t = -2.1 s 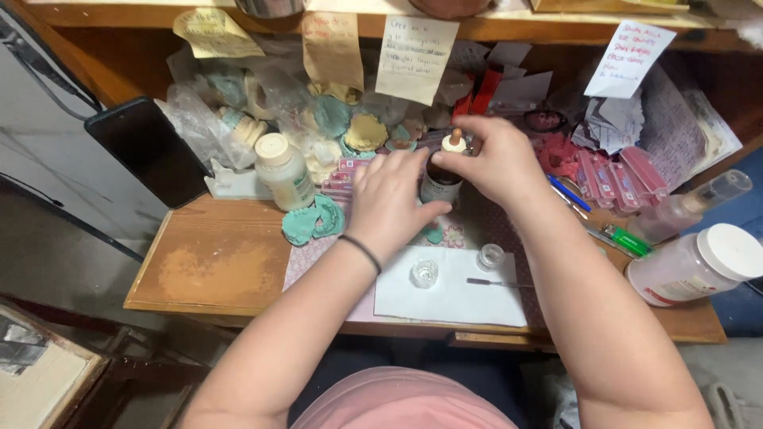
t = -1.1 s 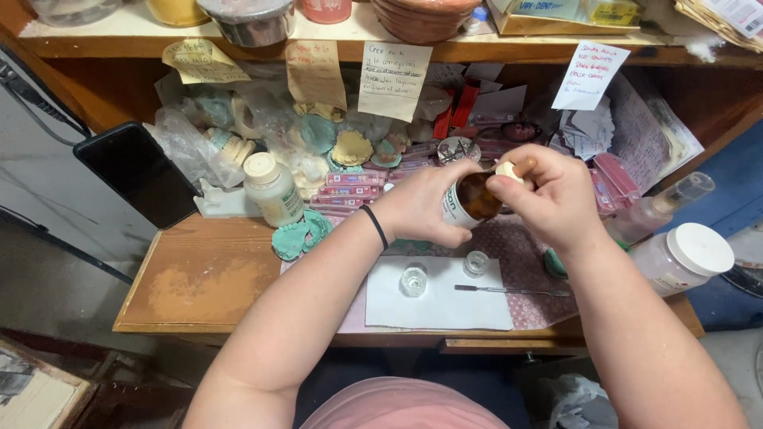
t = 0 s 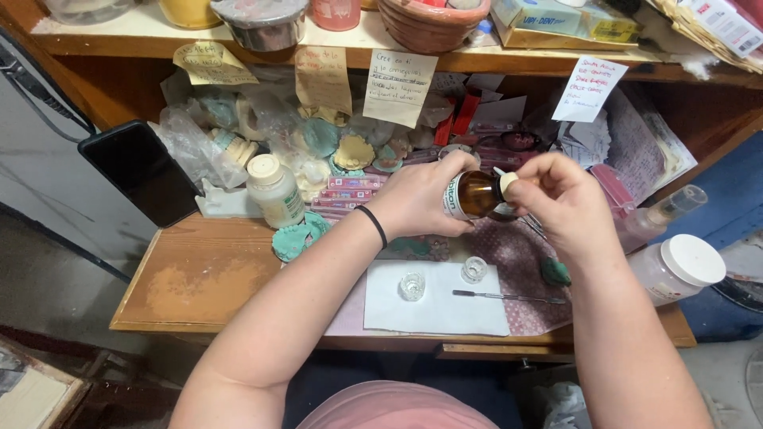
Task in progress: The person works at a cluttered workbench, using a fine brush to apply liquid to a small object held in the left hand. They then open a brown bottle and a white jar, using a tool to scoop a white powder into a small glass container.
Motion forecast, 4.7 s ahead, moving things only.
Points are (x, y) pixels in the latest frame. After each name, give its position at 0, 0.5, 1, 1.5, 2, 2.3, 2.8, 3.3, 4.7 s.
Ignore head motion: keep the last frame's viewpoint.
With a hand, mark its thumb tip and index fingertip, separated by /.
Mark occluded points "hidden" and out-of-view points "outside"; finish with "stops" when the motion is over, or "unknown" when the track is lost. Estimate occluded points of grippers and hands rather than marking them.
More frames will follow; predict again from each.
brown glass bottle: (472, 194) (463, 194) (461, 195) (463, 197) (453, 193) (432, 173) (438, 183) stops
dropper with cream cap: (509, 185) (498, 198) (491, 204) (497, 205) (599, 202) (579, 228) (539, 246) (540, 248) (531, 250)
left hand: (470, 232)/(475, 168) (457, 216)/(477, 164) (453, 213)/(472, 168) (455, 214)/(474, 170) (460, 218)/(460, 174) (450, 196)/(426, 154) (444, 205)/(426, 165) (440, 203)/(420, 153) (446, 205)/(422, 157)
right hand: (509, 187)/(521, 168) (499, 202)/(513, 178) (489, 203)/(501, 191) (496, 204)/(510, 191) (617, 195)/(612, 191) (599, 222)/(591, 216) (551, 238)/(554, 229) (548, 239)/(554, 232) (536, 242)/(544, 239)

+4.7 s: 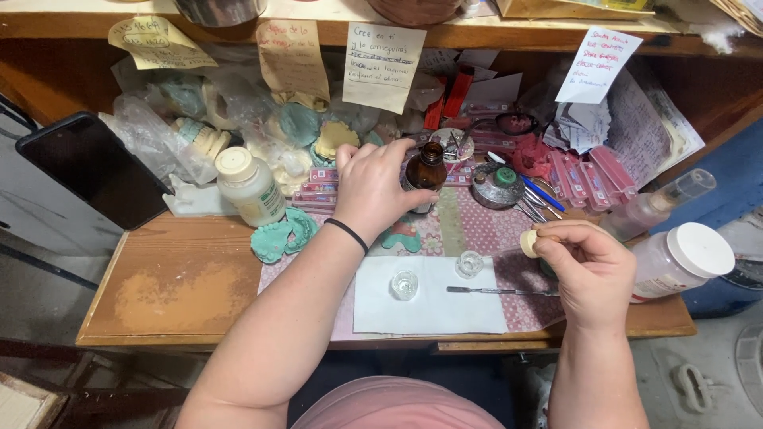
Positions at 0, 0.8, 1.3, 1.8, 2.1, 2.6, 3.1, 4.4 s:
dropper with cream cap: (529, 243) (495, 132) (438, 148) stops
translucent white powder jar: (663, 265) (663, 265) (663, 265) (663, 265) (663, 265) (663, 265) (663, 265) (632, 310)
white jar lid: (702, 249) (702, 249) (702, 249) (702, 249) (702, 249) (702, 249) (702, 249) (699, 301)
thin metal spatula: (502, 291) (502, 291) (502, 291) (502, 291) (496, 291) (534, 283) (534, 289) (541, 291)
left hand: (438, 198)/(411, 146) (435, 198)/(414, 151) (436, 198)/(413, 153) (439, 200)/(411, 152) (432, 181)/(403, 124) (422, 316)/(417, 261) (419, 294)/(434, 260) (468, 336)/(454, 265)
right hand: (537, 238)/(545, 234) (494, 131)/(512, 117) (474, 143)/(480, 120) (521, 242)/(519, 235) (518, 304)/(506, 293) (544, 300)/(538, 289) (549, 299)/(534, 285) (610, 338)/(732, 257)

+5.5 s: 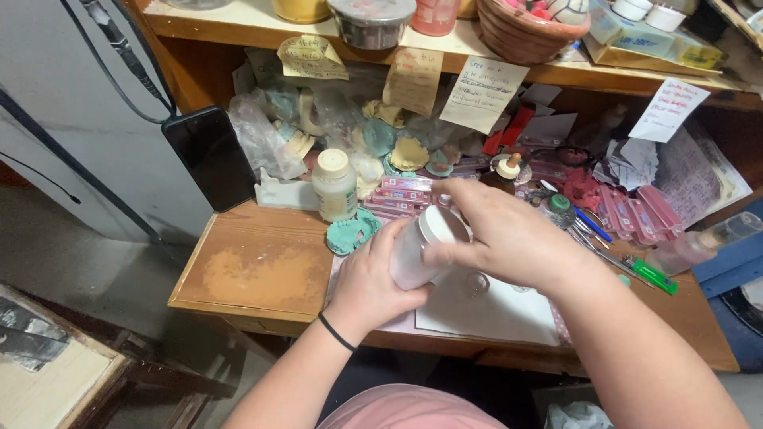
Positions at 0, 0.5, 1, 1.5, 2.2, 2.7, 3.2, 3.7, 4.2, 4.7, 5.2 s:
translucent white powder jar: (417, 251) (419, 249) (423, 245) (443, 240) (443, 244) (446, 248) (449, 249) (450, 251) (440, 240) (437, 239) (435, 236)
white jar lid: (442, 229) (445, 228) (655, 216) (678, 314) (671, 307) stops
thin metal spatula: (597, 306) (597, 306) (597, 306) (597, 306) (598, 305) (647, 299) (541, 258) (538, 256) (568, 267) (546, 303) (531, 293)
left hand: (431, 293)/(408, 218) (429, 289)/(407, 217) (433, 285)/(416, 218) (460, 281)/(446, 209) (454, 273)/(445, 213) (445, 269)/(444, 214) (445, 269)/(446, 216) (444, 269)/(448, 217) (433, 261)/(435, 210) (428, 260)/(430, 208) (432, 259)/(426, 204)
right hand: (430, 260)/(430, 200) (455, 259)/(419, 188) (635, 252)/(661, 181) (659, 329)/(683, 313) (611, 338)/(615, 328) (617, 324)/(620, 293) (544, 265)/(530, 263) (542, 260)/(529, 258) (585, 273)/(569, 271) (546, 315)/(533, 307) (498, 299)/(505, 276)

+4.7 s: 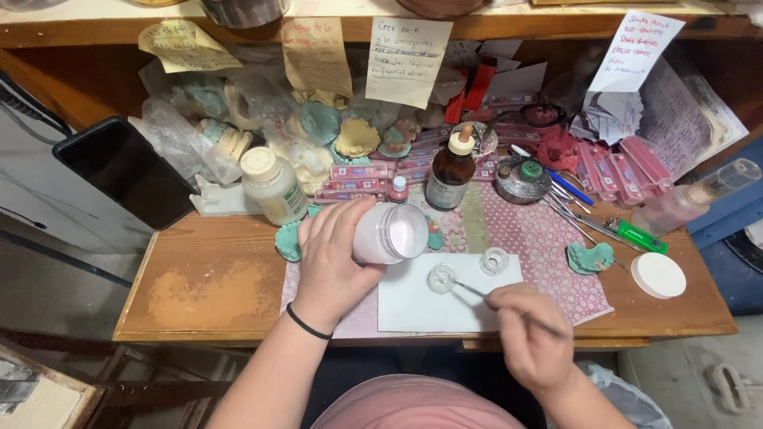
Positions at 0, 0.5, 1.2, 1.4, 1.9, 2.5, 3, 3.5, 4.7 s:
thin metal spatula: (501, 304) (488, 291) (437, 262) (441, 262) (439, 267) (437, 262) (445, 261) (491, 266) (511, 251)
small faceted glass dish: (441, 279) (441, 279) (418, 283) stops
left hand: (380, 260)/(372, 203) (383, 259)/(367, 200) (377, 256)/(355, 197) (377, 256)/(356, 198) (380, 258)/(360, 200) (379, 259)/(360, 200) (380, 258)/(360, 200) (385, 256)/(368, 204) (371, 252)/(358, 199)
right hand: (511, 308)/(497, 300) (459, 294)/(466, 268) (421, 303)/(428, 282) (413, 299)/(432, 278) (422, 301)/(431, 282) (416, 298)/(428, 276) (416, 312)/(435, 277) (504, 263)/(485, 259) (538, 242)/(514, 246)

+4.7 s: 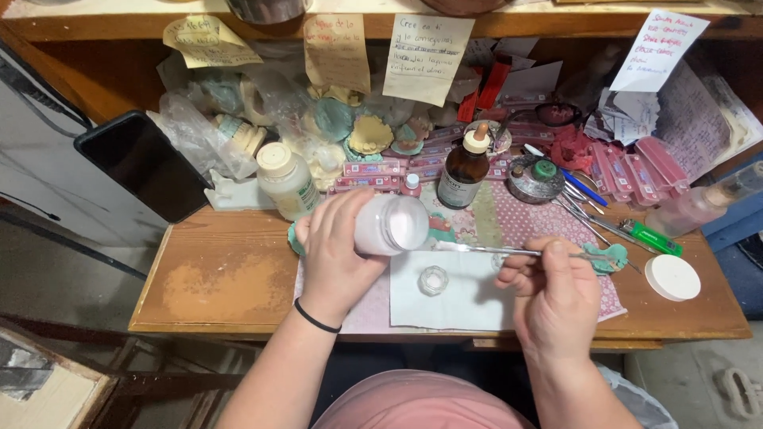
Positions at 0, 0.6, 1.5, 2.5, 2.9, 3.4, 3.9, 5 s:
translucent white powder jar: (391, 225) (385, 222) (399, 237) (387, 224) (388, 225) (389, 228) (388, 229) (171, 219)
thin metal spatula: (525, 251) (484, 321) (488, 250) (492, 322) (491, 326) (500, 306) (502, 315) (477, 271)
left hand: (384, 249)/(373, 196) (382, 249)/(364, 194) (397, 254)/(384, 204) (384, 250)/(366, 196) (387, 251)/(366, 196) (393, 251)/(371, 198) (392, 256)/(369, 196) (288, 223)/(232, 185)
right hand: (553, 243)/(529, 246) (484, 335)/(471, 318) (502, 243)/(480, 246) (496, 339)/(486, 320) (496, 342)/(485, 324) (486, 299)/(477, 280) (492, 301)/(477, 286) (492, 295)/(482, 280)

